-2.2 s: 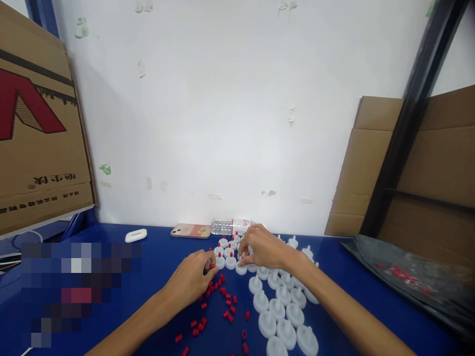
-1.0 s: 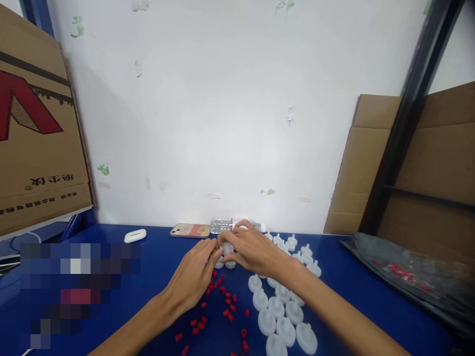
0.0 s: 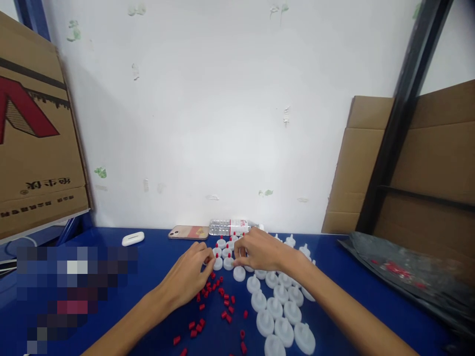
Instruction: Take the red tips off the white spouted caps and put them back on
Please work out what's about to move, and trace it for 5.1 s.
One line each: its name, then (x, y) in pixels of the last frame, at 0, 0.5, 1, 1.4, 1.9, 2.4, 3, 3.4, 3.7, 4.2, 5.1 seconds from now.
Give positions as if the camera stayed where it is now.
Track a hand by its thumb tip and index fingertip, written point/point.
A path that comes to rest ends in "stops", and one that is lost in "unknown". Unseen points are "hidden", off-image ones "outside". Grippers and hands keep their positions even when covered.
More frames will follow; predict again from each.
white spouted cap: (239, 255) (239, 256) (233, 250) (223, 256) (223, 252) (242, 227) (241, 243) (241, 246) (240, 248) (239, 261) (238, 262)
left hand: (215, 258)/(213, 268) (218, 274)/(223, 273) (219, 256)/(220, 259) (225, 267)/(224, 273) (216, 246)/(216, 260) (203, 233)/(191, 256) (207, 259)/(209, 262) (199, 264)/(203, 270) (198, 264)/(205, 269) (200, 269)/(204, 274) (209, 251)/(207, 260)
right hand: (233, 263)/(240, 261) (235, 252)/(241, 256) (236, 247)/(227, 238) (217, 264)/(210, 250) (217, 267)/(213, 245) (239, 227)/(232, 223) (240, 239)/(241, 242) (240, 246)/(240, 240) (237, 247)/(238, 249) (235, 254)/(238, 255) (234, 244)/(238, 240)

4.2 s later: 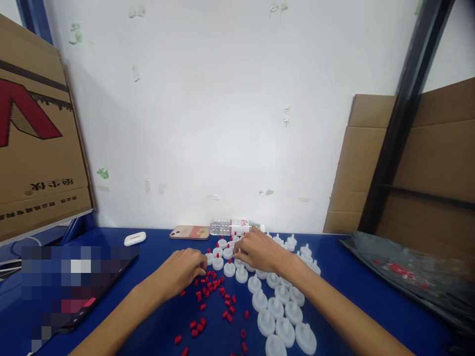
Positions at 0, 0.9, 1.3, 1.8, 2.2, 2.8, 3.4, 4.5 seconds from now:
white spouted cap: hidden (241, 241) (220, 251) (216, 249) (218, 242) (222, 245) (261, 217) (238, 249)
left hand: (201, 268)/(205, 273) (210, 251)/(208, 259) (216, 254)/(213, 261) (219, 244)/(210, 257) (216, 245)/(206, 258) (216, 248)/(215, 253) (219, 245)/(207, 266) (218, 258)/(222, 257)
right hand: (236, 254)/(239, 255) (235, 244)/(239, 239) (224, 257)/(219, 256) (224, 247)/(218, 254) (222, 243)/(222, 253) (226, 244)/(223, 250) (260, 213)/(256, 221) (241, 242)/(240, 246)

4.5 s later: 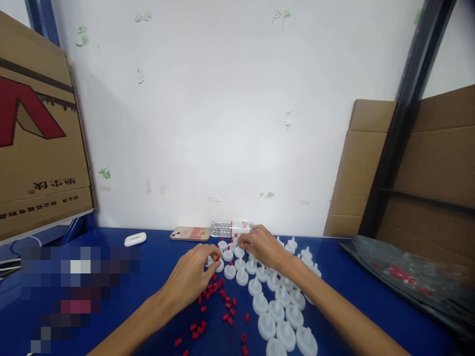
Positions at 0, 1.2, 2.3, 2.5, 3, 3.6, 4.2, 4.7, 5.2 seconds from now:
white spouted cap: hidden (244, 243) (217, 255) (217, 254) (218, 250) (219, 253) (224, 255) (225, 253) (222, 256)
left hand: (219, 260)/(223, 259) (223, 267)/(221, 279) (213, 247)/(214, 260) (213, 245)/(211, 262) (218, 246)/(211, 265) (218, 244)/(212, 267) (217, 250)/(218, 262) (214, 250)/(219, 254) (216, 252)/(211, 261)
right hand: (242, 244)/(241, 249) (240, 244)/(245, 254) (217, 268)/(217, 263) (220, 259)/(216, 262) (223, 251)/(219, 259) (223, 255)/(217, 262) (222, 257)/(219, 257) (220, 254)/(217, 246) (217, 264)/(218, 254)

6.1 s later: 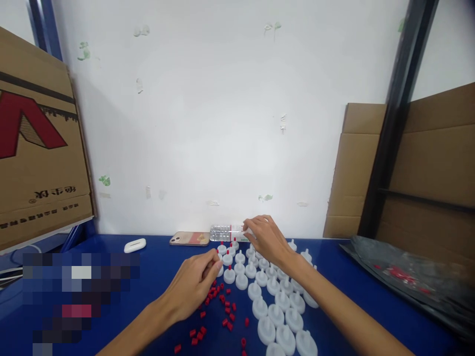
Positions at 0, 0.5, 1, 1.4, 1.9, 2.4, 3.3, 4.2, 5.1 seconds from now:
white spouted cap: (249, 234) (244, 241) (243, 244) hidden hidden hidden hidden hidden hidden
white spouted cap: (229, 276) (229, 276) (229, 276) (229, 277) (222, 254) (233, 244) (228, 272) (231, 279) (231, 279)
white spouted cap: (219, 270) (219, 270) (219, 270) (219, 270) (219, 270) (219, 270) (219, 270) (225, 257) (244, 243)
left hand: (222, 261)/(214, 276) (223, 269)/(225, 282) (224, 273)/(222, 288) (217, 261)/(217, 273) (223, 261)/(217, 273) (217, 250)/(210, 272) (214, 260)/(216, 262) (219, 256)/(220, 258) (227, 266)/(217, 286)
right hand: (247, 232)/(245, 232) (248, 240)/(246, 247) (247, 237)/(242, 238) (231, 274)/(230, 270) (228, 259)/(217, 256) (239, 238)/(224, 239) (228, 267)/(232, 268) (222, 271)/(222, 257) (245, 234)/(236, 234)

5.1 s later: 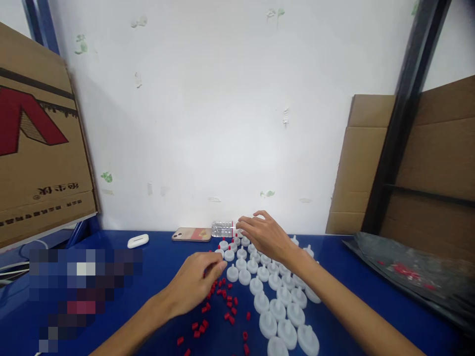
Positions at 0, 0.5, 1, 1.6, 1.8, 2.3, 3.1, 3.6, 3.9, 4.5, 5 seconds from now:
white spouted cap: hidden (226, 249) (222, 255) (215, 268) (215, 266) (220, 256) (231, 250) hidden hidden hidden hidden
left hand: (227, 261)/(218, 280) (221, 259)/(221, 266) (217, 254)/(218, 256) (206, 253)/(214, 246) (207, 255)/(212, 254) (218, 247)/(216, 253) (218, 283)/(212, 294) (220, 253)/(218, 264) (208, 244)/(207, 249) (209, 249)/(210, 254) (217, 250)/(217, 262)
right hand: (246, 229)/(237, 229) (228, 259)/(221, 243) (224, 255)/(219, 235) (227, 251)/(222, 248) (217, 271)/(215, 264) (214, 269)/(217, 244) (231, 247)/(230, 245) (216, 271)/(206, 238) (233, 238)/(232, 245) (225, 255)/(228, 253) (219, 266)/(225, 264)

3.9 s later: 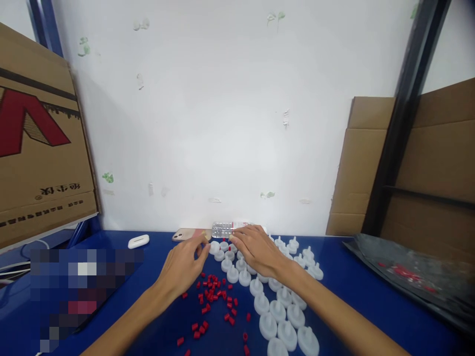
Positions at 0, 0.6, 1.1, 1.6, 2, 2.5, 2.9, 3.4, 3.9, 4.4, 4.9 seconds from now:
white spouted cap: hidden hidden hidden hidden hidden hidden hidden (237, 246) (223, 256) (224, 248) (235, 242)
left hand: (209, 245)/(209, 250) (211, 249)/(212, 255) (219, 251)/(218, 263) (223, 259)/(210, 276) (225, 283)/(216, 293) (225, 275)/(215, 288) (222, 267)/(214, 282) (214, 250)/(210, 264) (212, 248)/(215, 254) (215, 240)/(205, 263) (224, 276)/(214, 288)
right hand: (234, 239)/(233, 246) (227, 256)/(229, 254) (221, 266)/(227, 265) (236, 244)/(233, 241) (234, 250)/(232, 257) (231, 249)/(232, 259) (236, 241)/(236, 252) (232, 239)/(231, 250) (217, 264)/(218, 254) (234, 248)/(223, 259) (239, 240)/(234, 240)

